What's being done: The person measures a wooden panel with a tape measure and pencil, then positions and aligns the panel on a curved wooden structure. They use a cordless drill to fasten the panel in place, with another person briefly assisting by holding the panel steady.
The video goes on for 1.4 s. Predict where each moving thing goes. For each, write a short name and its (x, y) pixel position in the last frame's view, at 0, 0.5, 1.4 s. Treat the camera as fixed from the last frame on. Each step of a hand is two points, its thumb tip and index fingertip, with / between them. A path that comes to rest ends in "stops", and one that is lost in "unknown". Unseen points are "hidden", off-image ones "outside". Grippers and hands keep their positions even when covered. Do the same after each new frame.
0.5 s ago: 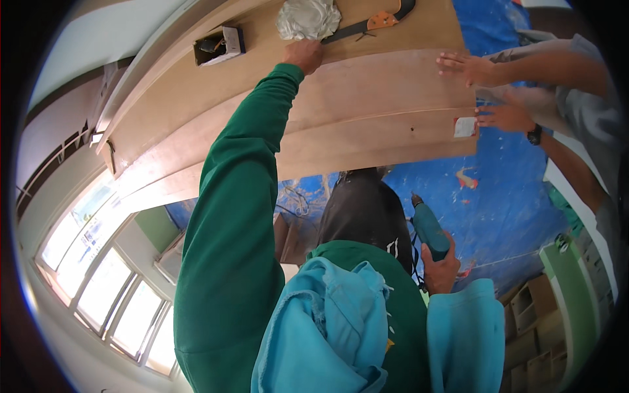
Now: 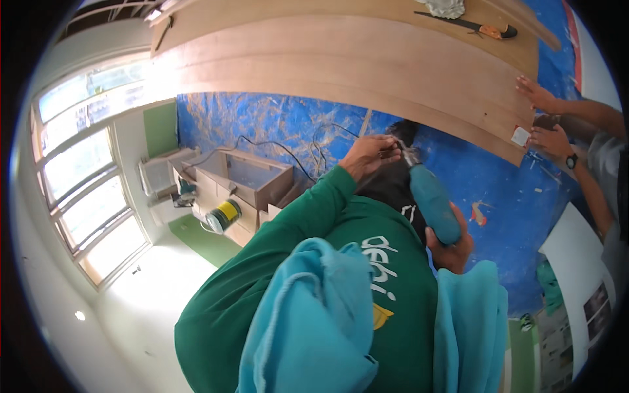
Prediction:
teal power drill: (432, 201) (339, 186) (231, 100)
small dark screws: hidden (316, 147) (262, 89)
left hand: (390, 137)/(395, 137) (308, 137)/(317, 134) (258, 80)/(264, 78)
right hand: (428, 231)/(452, 204) (344, 214)/(355, 179) (229, 116)/(239, 91)

